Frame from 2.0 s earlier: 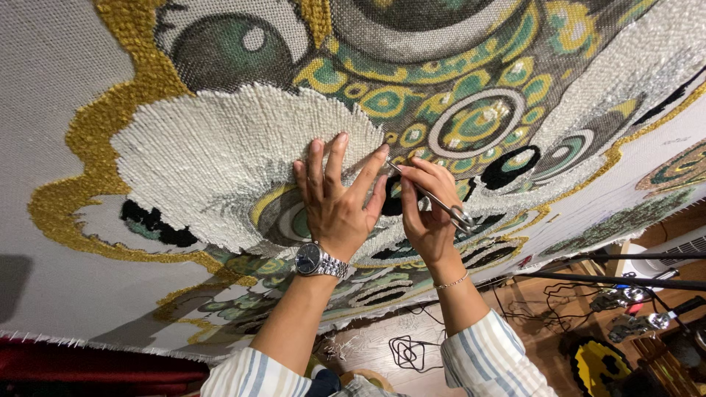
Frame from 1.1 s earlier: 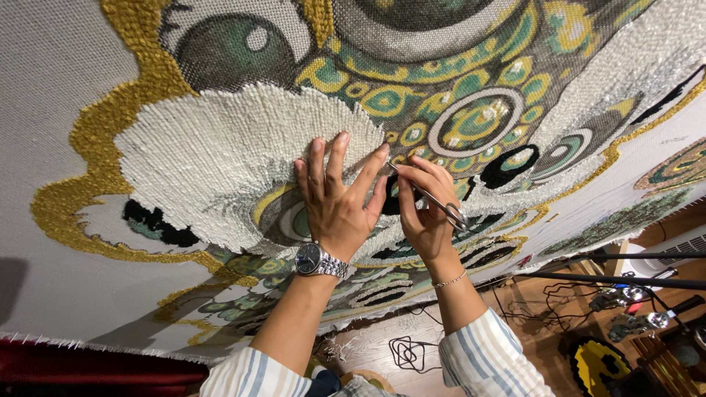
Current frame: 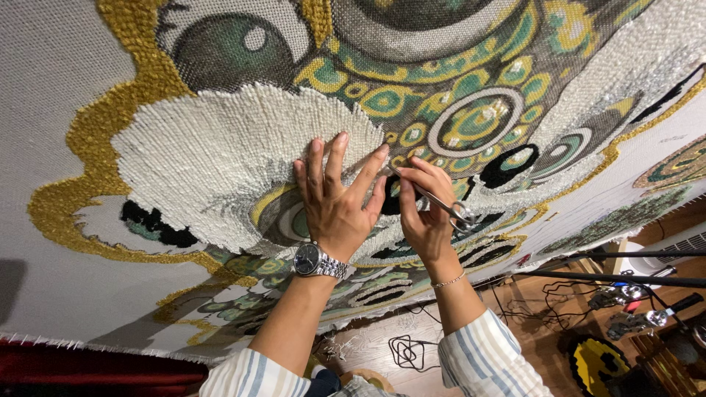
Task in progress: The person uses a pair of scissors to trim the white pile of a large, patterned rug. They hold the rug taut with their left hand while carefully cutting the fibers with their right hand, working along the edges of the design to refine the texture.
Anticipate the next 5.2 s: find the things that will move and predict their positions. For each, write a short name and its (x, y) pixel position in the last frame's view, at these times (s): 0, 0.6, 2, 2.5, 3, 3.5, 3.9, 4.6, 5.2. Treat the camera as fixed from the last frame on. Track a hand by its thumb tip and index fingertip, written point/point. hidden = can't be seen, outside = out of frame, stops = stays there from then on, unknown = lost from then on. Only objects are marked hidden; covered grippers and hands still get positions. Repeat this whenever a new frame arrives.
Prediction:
silver metal scissors: (434, 198) (438, 203) (421, 202) stops
left hand: (384, 180)/(384, 154) (381, 181)/(385, 154) (375, 183)/(373, 144) stops
right hand: (404, 179)/(403, 172) (409, 183)/(408, 175) (393, 179)/(394, 170) (390, 189)/(392, 179) (394, 188)/(393, 182) stops

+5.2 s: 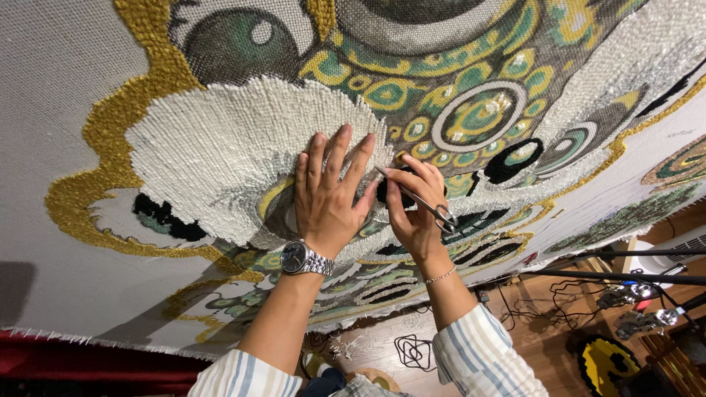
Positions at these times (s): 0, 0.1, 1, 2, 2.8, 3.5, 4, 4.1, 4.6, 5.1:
silver metal scissors: (419, 202) (416, 200) (436, 189) (442, 189) (441, 188) (437, 189) (435, 184) (432, 182) (441, 186) (448, 188)
right hand: (392, 180)/(391, 173) (389, 181)/(390, 172) (407, 166)/(407, 157) (410, 163)/(411, 155) (411, 163)/(409, 157) (408, 165)/(407, 158) (408, 163)/(409, 153) (403, 161)/(404, 150) (410, 163)/(410, 154) (419, 164)/(417, 155)

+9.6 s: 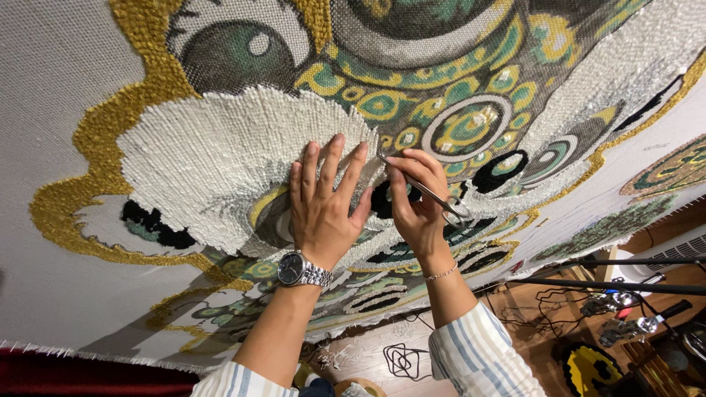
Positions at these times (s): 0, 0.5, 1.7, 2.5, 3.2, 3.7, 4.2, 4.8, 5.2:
silver metal scissors: (427, 192) (432, 196) (423, 190) (458, 193) (410, 195) (395, 185) (394, 174) (393, 174) (398, 176)
left hand: (369, 191)/(364, 148) (369, 194)/(363, 153) (369, 193)/(360, 147) (366, 209)/(358, 164) (339, 204)/(322, 158) (341, 205)/(323, 154) (345, 187)/(326, 126) (350, 192)/(330, 128) (354, 186)/(331, 125)
right hand: (395, 170)/(395, 159) (404, 174)/(403, 166) (393, 169)/(396, 158) (426, 179)/(426, 172) (373, 172)/(374, 161) (362, 163)/(361, 151) (358, 150)/(357, 141) (354, 149)/(354, 140) (362, 155)/(361, 145)

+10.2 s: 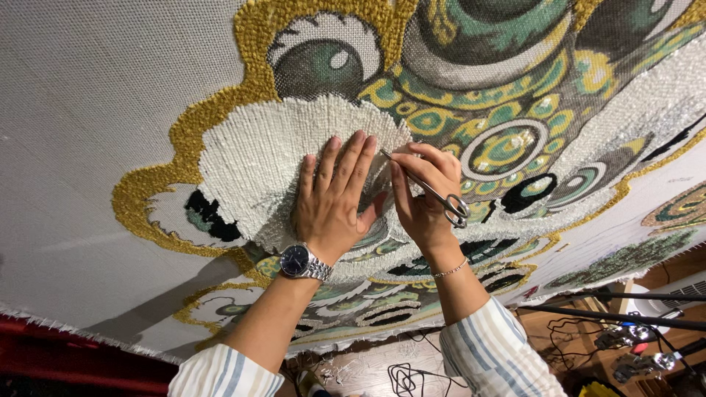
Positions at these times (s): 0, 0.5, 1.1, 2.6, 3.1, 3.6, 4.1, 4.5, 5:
silver metal scissors: (427, 187) (422, 188) (442, 203) (456, 171) (471, 173) (460, 167) (462, 172) (463, 171) (473, 176)
left hand: (384, 196)/(372, 141) (379, 203)/(370, 144) (381, 203)/(381, 154) (395, 204)/(396, 147) (396, 200)/(399, 147) (397, 201)/(399, 146) (397, 200)/(398, 147) (397, 200)/(400, 147) (400, 202)/(404, 149)
right hand: (395, 165)/(396, 157) (391, 163)/(393, 155) (409, 178)/(411, 169) (419, 151)/(418, 141) (433, 151)/(433, 143) (420, 150)/(420, 141) (423, 149)/(423, 141) (424, 150)/(424, 143) (433, 151)/(433, 144)

